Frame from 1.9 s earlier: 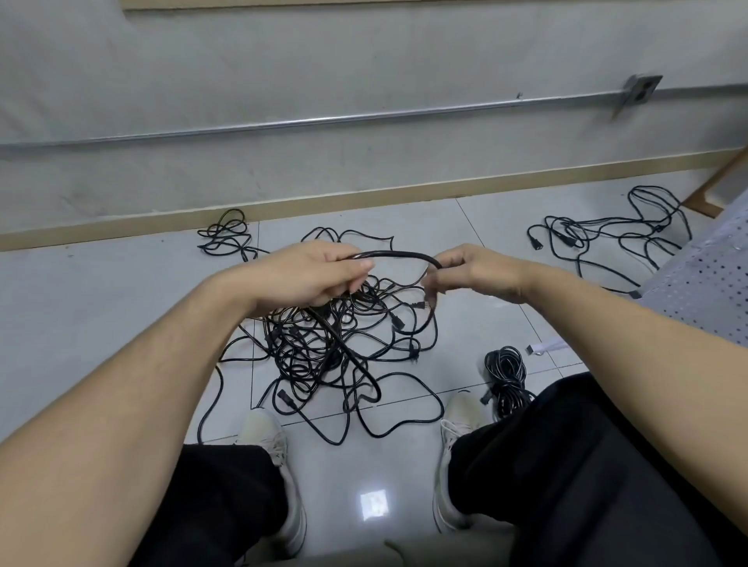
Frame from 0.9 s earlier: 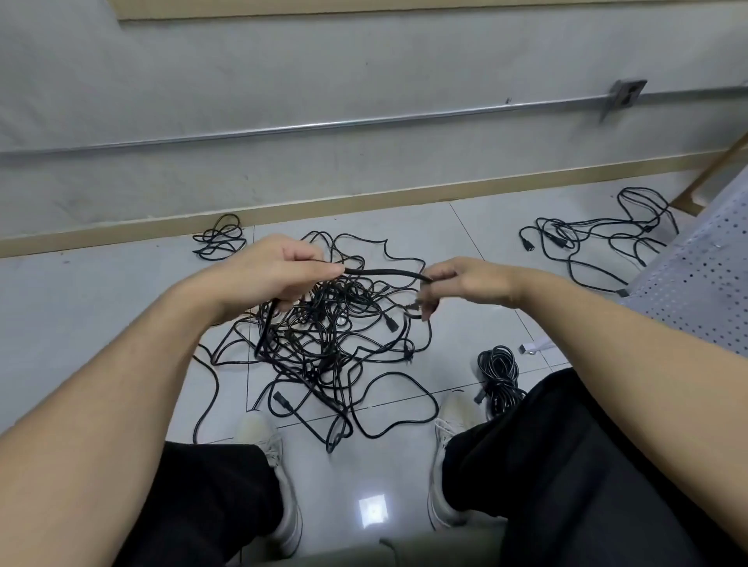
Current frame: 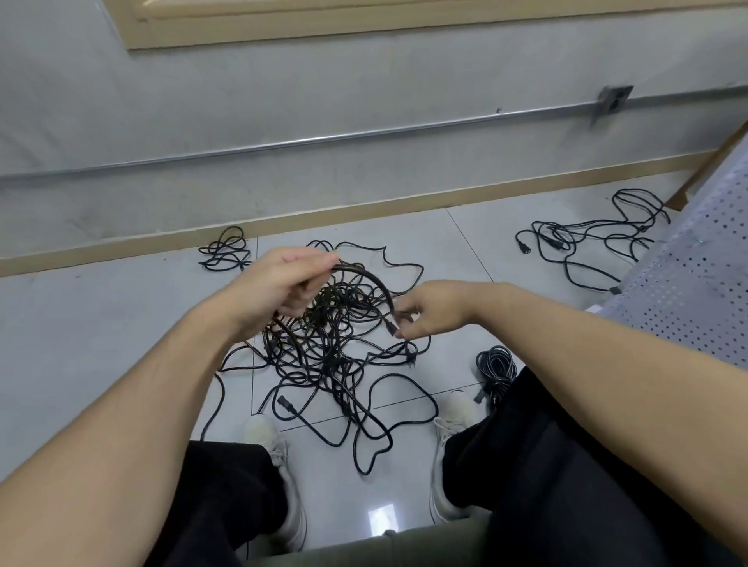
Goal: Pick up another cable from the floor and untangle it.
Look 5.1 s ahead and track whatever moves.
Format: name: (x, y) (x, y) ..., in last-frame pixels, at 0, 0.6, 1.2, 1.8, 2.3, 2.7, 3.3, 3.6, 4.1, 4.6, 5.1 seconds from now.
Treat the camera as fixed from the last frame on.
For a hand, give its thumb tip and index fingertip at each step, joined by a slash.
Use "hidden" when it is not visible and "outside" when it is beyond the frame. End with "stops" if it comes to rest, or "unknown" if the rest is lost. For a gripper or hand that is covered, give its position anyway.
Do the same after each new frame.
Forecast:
long black power cable: (368, 275) (370, 289) (379, 287) (378, 282) (351, 298) (376, 275) (345, 288) (365, 274) (358, 264) (370, 265) (349, 273)
left hand: (340, 258)/(307, 284) (359, 288)/(363, 295) (353, 291)/(326, 293) (375, 270)/(354, 299) (310, 300)/(299, 319) (372, 285)/(365, 303) (320, 312)/(317, 310) (372, 290)/(361, 309) (339, 294)/(332, 304) (365, 234)/(362, 266) (289, 238)/(298, 249)
right hand: (399, 334)/(412, 331) (383, 276)/(400, 285) (412, 311)/(413, 323) (377, 307)/(391, 300) (395, 280)/(408, 297) (383, 282)/(402, 293) (386, 284)/(385, 285) (369, 276)/(370, 281) (382, 282)/(376, 279) (372, 317)/(375, 290) (402, 290)/(397, 280)

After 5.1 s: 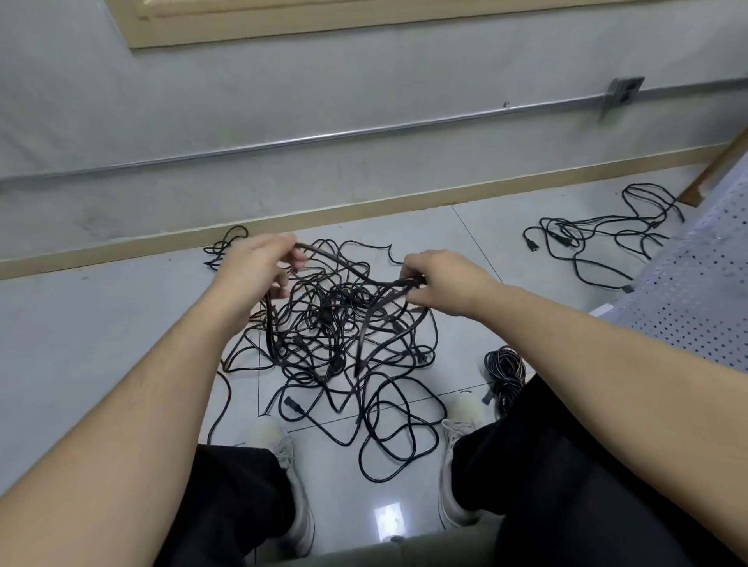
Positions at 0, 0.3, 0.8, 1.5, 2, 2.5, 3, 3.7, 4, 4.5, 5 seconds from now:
long black power cable: (356, 275) (368, 293) (377, 280) (335, 278) (333, 268) (328, 284) (370, 346) (382, 245) (363, 268) (391, 262) (381, 258)
left hand: (295, 239)/(304, 250) (346, 297)/(363, 305) (348, 272)/(354, 274) (296, 218)/(300, 233) (289, 202)/(295, 215) (255, 226)/(261, 237) (340, 298)/(348, 295) (335, 247)/(332, 266) (292, 263)/(289, 251) (367, 250)/(374, 275) (282, 243)/(304, 239)
right hand: (410, 291)/(405, 281) (384, 296)/(386, 289) (392, 282)/(396, 275) (418, 307)/(394, 300) (412, 312)/(406, 288) (377, 317)/(404, 319) (399, 301)/(400, 290) (430, 317)/(424, 317) (415, 266)/(421, 286) (396, 294)/(399, 292) (419, 252)/(441, 264)

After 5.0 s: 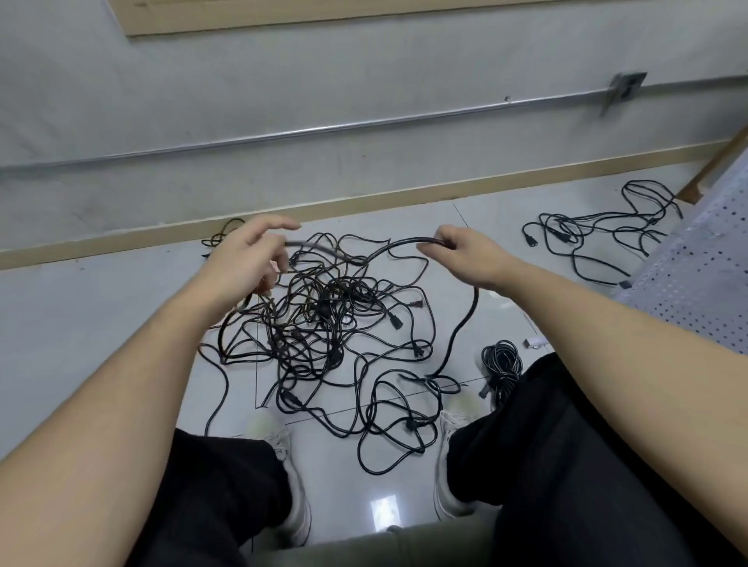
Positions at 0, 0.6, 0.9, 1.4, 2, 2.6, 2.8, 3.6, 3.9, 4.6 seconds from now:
long black power cable: (380, 250) (424, 293) (413, 283) (390, 266) (405, 289) (423, 284) (402, 292) (414, 275) (406, 275) (341, 264)
left hand: (280, 234)/(303, 230) (450, 360)/(422, 329) (419, 317)/(421, 332) (359, 219)/(370, 228) (401, 312)/(393, 295) (377, 312)/(375, 302) (380, 330)/(362, 328) (425, 285)/(438, 264) (413, 280)/(420, 255) (360, 241)/(370, 205)
right hand: (418, 245)/(440, 257) (394, 237)/(409, 239) (427, 219)/(406, 226) (452, 340)/(443, 340) (414, 288)/(404, 267) (451, 202)/(457, 219) (446, 197)/(453, 209) (433, 191)/(424, 224) (429, 185)/(425, 220) (361, 281)/(380, 325)

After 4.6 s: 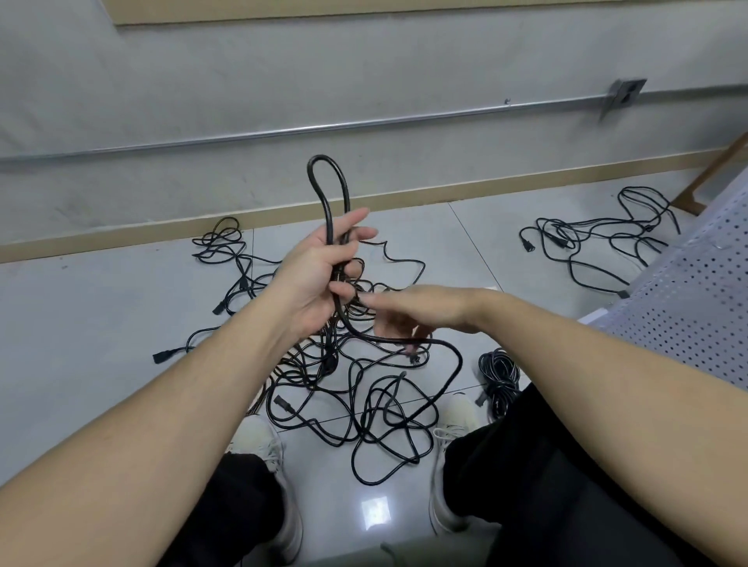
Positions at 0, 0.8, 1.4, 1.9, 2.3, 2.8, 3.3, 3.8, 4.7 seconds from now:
long black power cable: (339, 275) (395, 262) (403, 281) (419, 284) (420, 278) (371, 237) (308, 240) (339, 247) (391, 260)
left hand: (360, 250)/(372, 213) (421, 267)/(409, 280) (440, 305)/(402, 305) (437, 347)/(438, 322) (442, 290)/(460, 275) (375, 212)/(393, 214) (311, 225)/(325, 222) (347, 241)/(365, 248) (396, 260)/(390, 290)
right hand: (360, 293)/(380, 339) (401, 220)/(407, 222) (411, 214)/(428, 237) (426, 195)/(418, 214) (461, 192)/(417, 233) (404, 260)/(379, 309) (393, 304)/(420, 314) (394, 288)/(440, 299) (446, 240)/(441, 245)

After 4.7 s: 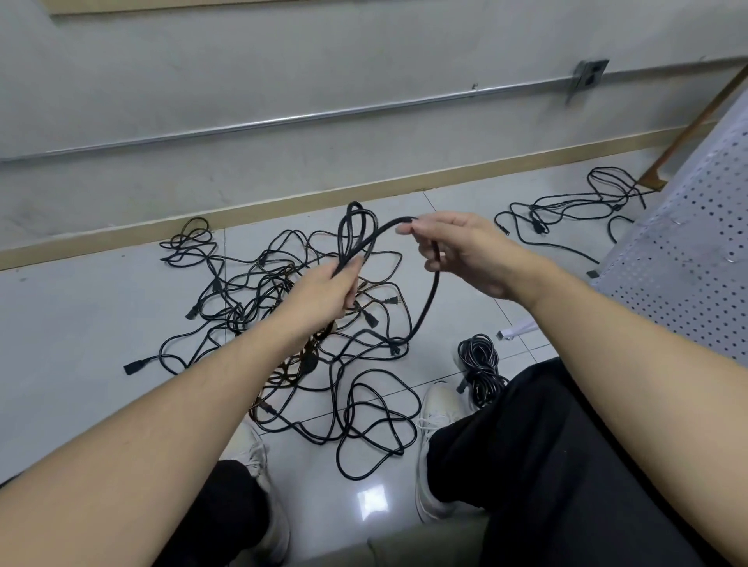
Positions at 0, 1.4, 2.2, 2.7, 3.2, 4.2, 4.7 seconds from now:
long black power cable: (354, 255) (366, 261) (222, 229) (258, 235) (354, 272) (363, 262) (366, 262)
left hand: (360, 254)/(356, 286) (390, 271)/(395, 288) (248, 223)/(259, 223) (274, 222)/(290, 236) (366, 242)/(381, 285) (381, 265)/(393, 297) (388, 275)/(386, 298)
right hand: (407, 231)/(403, 237) (399, 210)/(375, 230) (356, 272)/(376, 279) (371, 299)/(393, 307) (397, 238)/(402, 250) (374, 203)/(399, 213) (389, 186)/(375, 213)

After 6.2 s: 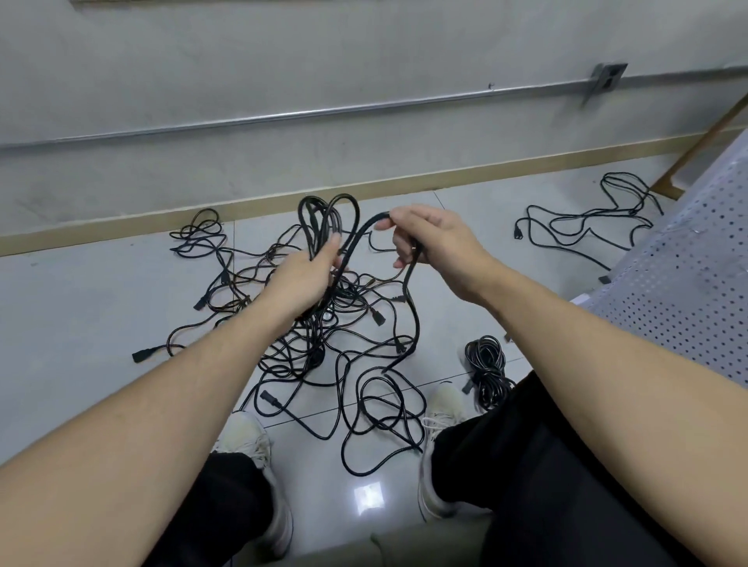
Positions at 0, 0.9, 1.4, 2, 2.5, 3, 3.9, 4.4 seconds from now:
long black power cable: (327, 246) (380, 266) (389, 268) (271, 218) (228, 234) (339, 257) (380, 259) (380, 264)
left hand: (339, 227)/(351, 269) (394, 281)/(401, 305) (419, 290)/(427, 304) (296, 206)/(305, 206) (259, 233)/(267, 226) (355, 206)/(379, 266) (399, 274)/(412, 289) (412, 281)/(429, 289)
right hand: (390, 215)/(378, 231) (407, 187)/(401, 205) (415, 175)/(420, 205) (360, 260)/(380, 313) (343, 272)/(326, 280) (367, 242)/(375, 246) (386, 202)/(391, 209) (385, 201)/(402, 194)

